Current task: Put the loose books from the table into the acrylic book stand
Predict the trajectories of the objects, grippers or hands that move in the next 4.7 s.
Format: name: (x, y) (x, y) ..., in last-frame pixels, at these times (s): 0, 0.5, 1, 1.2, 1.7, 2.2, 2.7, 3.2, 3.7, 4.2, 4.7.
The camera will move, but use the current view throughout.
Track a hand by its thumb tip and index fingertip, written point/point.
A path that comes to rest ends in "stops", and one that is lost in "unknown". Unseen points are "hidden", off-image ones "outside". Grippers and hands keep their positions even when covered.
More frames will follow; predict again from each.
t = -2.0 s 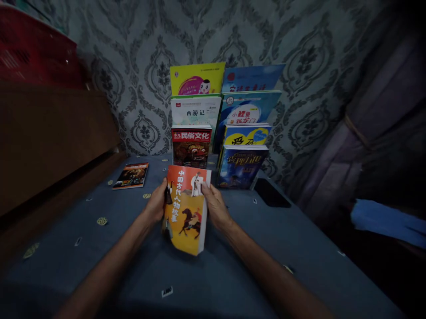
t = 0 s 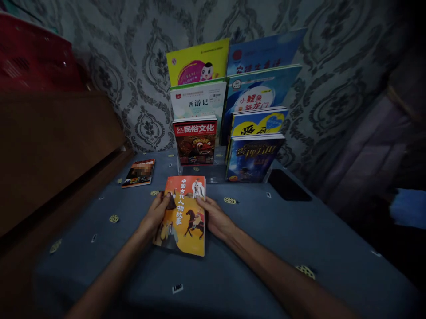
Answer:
orange and yellow paperback book: (182, 214) (195, 215) (191, 217) (193, 213) (193, 197) (194, 194) (195, 208) (183, 213) (184, 210) stops
left hand: (172, 192)/(172, 192) (184, 192)/(193, 200) (185, 191)/(184, 193) (186, 189)/(184, 191) (168, 183)/(168, 183) unknown
right hand: (195, 197)/(189, 196) (204, 195)/(192, 199) (202, 185)/(192, 195) (207, 181)/(191, 191) (201, 181)/(197, 174) (204, 201)/(199, 195) (210, 191)/(208, 187) (220, 192)/(218, 188) (224, 193)/(219, 185) (215, 198)/(208, 194) (205, 194)/(199, 189)

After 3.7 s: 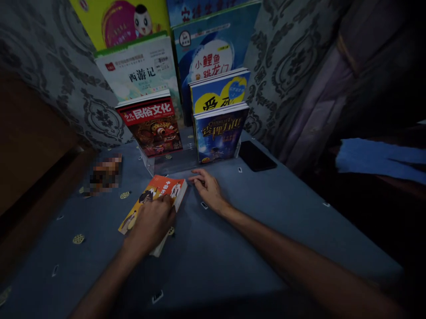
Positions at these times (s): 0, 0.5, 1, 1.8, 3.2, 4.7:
orange and yellow paperback book: (154, 211) (155, 212) (156, 207) (156, 203) (152, 209) (145, 198)
left hand: (171, 206)/(169, 206) (167, 209)/(165, 204) (161, 239)/(153, 204) (150, 220)/(153, 205) unknown
right hand: (195, 180)/(189, 173) (185, 189)/(178, 186) (176, 186)/(169, 181) (174, 191)/(169, 188) (162, 196)/(166, 198) (179, 192)/(164, 179)

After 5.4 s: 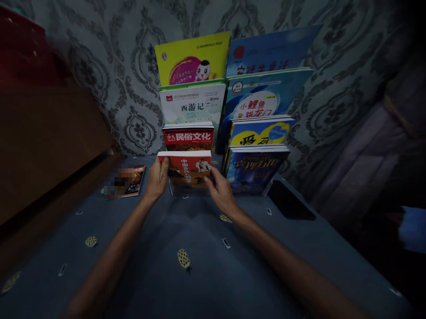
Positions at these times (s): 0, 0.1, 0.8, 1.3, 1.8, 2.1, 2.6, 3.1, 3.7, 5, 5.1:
black animal book with lion cover: (126, 182) (126, 182) (126, 182) (126, 182) (126, 182) (126, 182) (126, 182) (124, 189) (128, 196) (171, 244) (172, 244)
left hand: (167, 157)/(171, 159) (168, 155)/(169, 157) (173, 161)/(173, 156) (173, 161)/(174, 159) (171, 159)/(170, 151) (170, 157)/(166, 144) (151, 182)/(146, 171) (136, 201)/(128, 193) (125, 201)/(119, 196) (175, 281)/(183, 250) (175, 274)/(184, 250)
right hand: (206, 177)/(203, 165) (207, 178)/(203, 167) (211, 174)/(209, 158) (211, 173)/(208, 160) (211, 173)/(209, 159) (210, 172)/(209, 160) (209, 173)/(211, 160) (212, 185)/(220, 167) (202, 221)/(192, 216) stops

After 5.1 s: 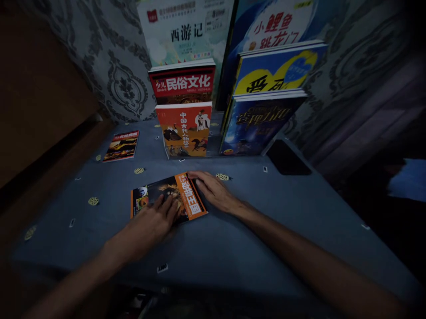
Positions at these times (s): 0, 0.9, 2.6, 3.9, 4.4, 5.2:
black animal book with lion cover: (168, 198) (168, 213) (168, 208) (161, 222) (157, 224) (188, 207)
left hand: (173, 222)/(181, 204) (159, 199)/(154, 194) (155, 169)/(158, 174) (179, 191)/(178, 202) (181, 196)/(183, 203) (190, 245)/(195, 228)
right hand: (197, 181)/(186, 175) (200, 180)/(195, 177) (186, 181)/(188, 181) (188, 190)/(189, 188) (184, 189)/(184, 185) (206, 176)/(204, 166)

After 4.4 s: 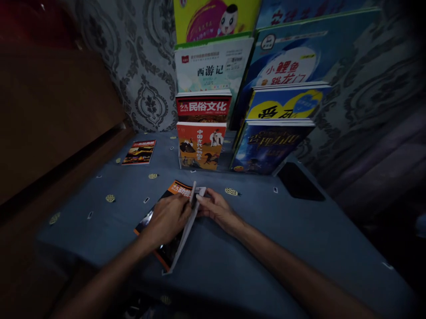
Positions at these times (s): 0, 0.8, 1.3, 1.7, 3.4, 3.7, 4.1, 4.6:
black animal book with lion cover: (170, 223) (195, 212) (196, 212) (196, 216) (194, 201) (197, 178) (193, 212) (193, 212)
left hand: (191, 203)/(192, 210) (195, 252)/(201, 237) (187, 243)/(204, 238) (189, 228)/(194, 221) (181, 173)/(181, 174) (174, 175)/(181, 168) (174, 233)/(186, 219) (170, 230)/(186, 221)
right hand: (196, 196)/(195, 193) (215, 189)/(215, 179) (214, 192)/(209, 183) (204, 198)/(199, 191) (210, 182)/(202, 182) (223, 189)/(211, 179) (219, 229)/(202, 222) (178, 193)/(174, 183)

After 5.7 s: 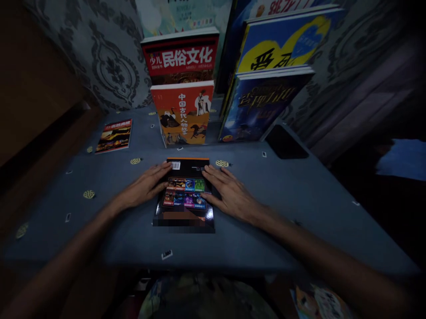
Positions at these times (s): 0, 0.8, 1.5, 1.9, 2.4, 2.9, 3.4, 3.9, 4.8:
black animal book with lion cover: (185, 193) (185, 193) (185, 193) (183, 195) (182, 189) (185, 187) (185, 187) (181, 191) (171, 190)
left hand: (170, 188)/(175, 170) (201, 224)/(213, 213) (190, 230)/(199, 217) (169, 231)/(189, 222) (198, 205)/(196, 196) (194, 201)/(195, 194) (191, 198)/(193, 194) (186, 201)/(187, 194) (173, 222)/(178, 211)
right hand: (200, 194)/(198, 172) (204, 192)/(199, 173) (212, 175)/(202, 168) (212, 167)/(205, 163) (221, 167)/(213, 173) (220, 167)/(217, 180) (220, 167)/(215, 177) (217, 195)/(215, 200) (192, 185)/(194, 167)

